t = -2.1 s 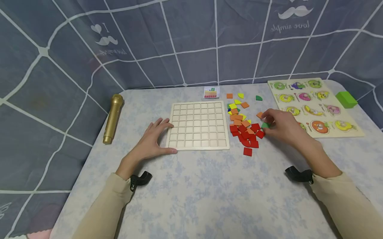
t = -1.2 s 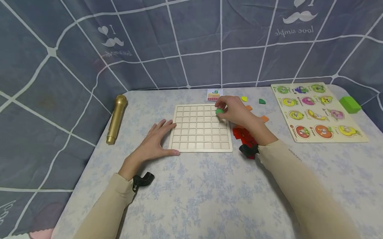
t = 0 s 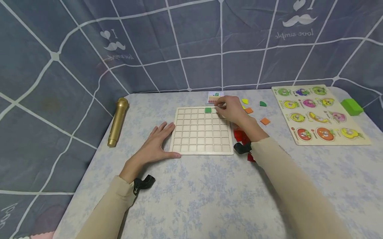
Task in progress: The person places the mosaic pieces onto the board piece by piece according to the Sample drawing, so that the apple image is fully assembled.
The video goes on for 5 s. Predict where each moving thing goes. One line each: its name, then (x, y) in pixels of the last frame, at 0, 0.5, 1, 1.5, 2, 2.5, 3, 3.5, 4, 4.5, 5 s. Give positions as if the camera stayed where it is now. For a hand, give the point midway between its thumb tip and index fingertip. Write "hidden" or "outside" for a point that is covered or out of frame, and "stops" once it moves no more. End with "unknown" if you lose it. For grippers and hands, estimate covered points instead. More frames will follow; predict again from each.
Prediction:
green quarter-circle tile: (263, 104) (262, 103) (262, 103) (260, 105) (260, 107) (259, 104) (238, 104) (216, 113) (207, 114) stops
right hand: (214, 107) (242, 102) (257, 102) (257, 106) (256, 109) (257, 104) (239, 103) (216, 110) (206, 112) stops

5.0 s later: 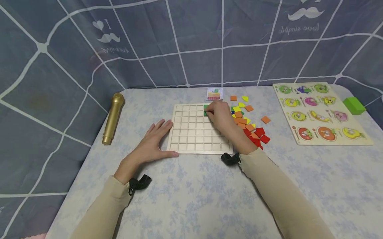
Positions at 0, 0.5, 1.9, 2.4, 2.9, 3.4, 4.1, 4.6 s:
yellow square tile: (236, 109) hidden (211, 117) (207, 119) stops
right hand: (203, 111) (229, 102) (209, 113) (205, 115) (206, 120) (219, 109) (230, 108) (228, 106)

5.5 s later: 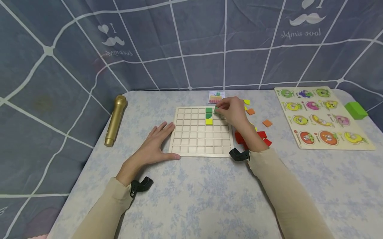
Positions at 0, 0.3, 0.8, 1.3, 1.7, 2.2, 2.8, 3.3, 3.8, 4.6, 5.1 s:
green square tile: (216, 108) (206, 111) (201, 115) stops
orange square tile: (241, 119) (241, 119) (241, 119) (240, 119) (240, 119) (240, 119) (222, 120) (210, 127) stops
right hand: (214, 108) (204, 108) (198, 112) (210, 111) (234, 113) (238, 115) (218, 119) (205, 128) (206, 128) (213, 125) (236, 113)

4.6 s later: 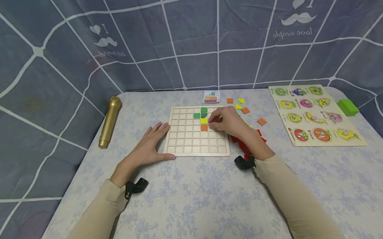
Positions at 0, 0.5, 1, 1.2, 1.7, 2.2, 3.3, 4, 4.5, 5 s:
green quarter-circle tile: (237, 116) (237, 116) (236, 115) (236, 115) (235, 115) (233, 109) (197, 111) stops
right hand: (208, 124) (231, 112) (234, 115) (233, 116) (233, 116) (232, 110) (194, 106) (207, 105) (241, 106) (242, 108)

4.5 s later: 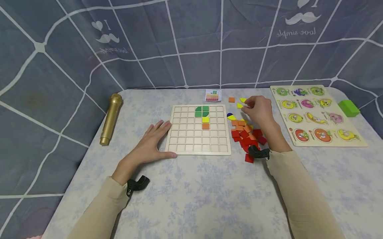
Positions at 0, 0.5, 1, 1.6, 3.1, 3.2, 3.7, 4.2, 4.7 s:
orange square tile: (248, 109) (249, 109) (228, 113) (213, 126) stops
orange square tile: (242, 123) (242, 123) hidden hidden (239, 117) (235, 116) (216, 130) (214, 132) (214, 133)
right hand: (243, 106) (244, 108) (223, 114) (208, 127) (234, 119) (231, 118) (212, 132) (210, 133) (220, 124)

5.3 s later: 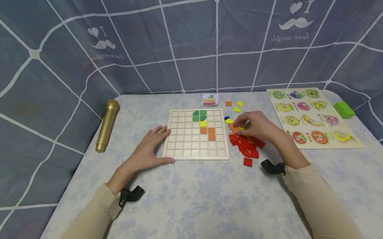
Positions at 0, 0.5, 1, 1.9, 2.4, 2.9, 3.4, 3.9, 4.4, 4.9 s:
orange square tile: (236, 130) (234, 130) (229, 129) (205, 137) stops
orange square tile: (231, 125) (231, 125) hidden hidden hidden (229, 124) (229, 124) (229, 126) (230, 126) (214, 132)
right hand: (233, 130) (231, 130) (226, 130) (202, 139) (212, 129) (227, 123) (226, 124) (226, 126) (227, 127) (211, 133)

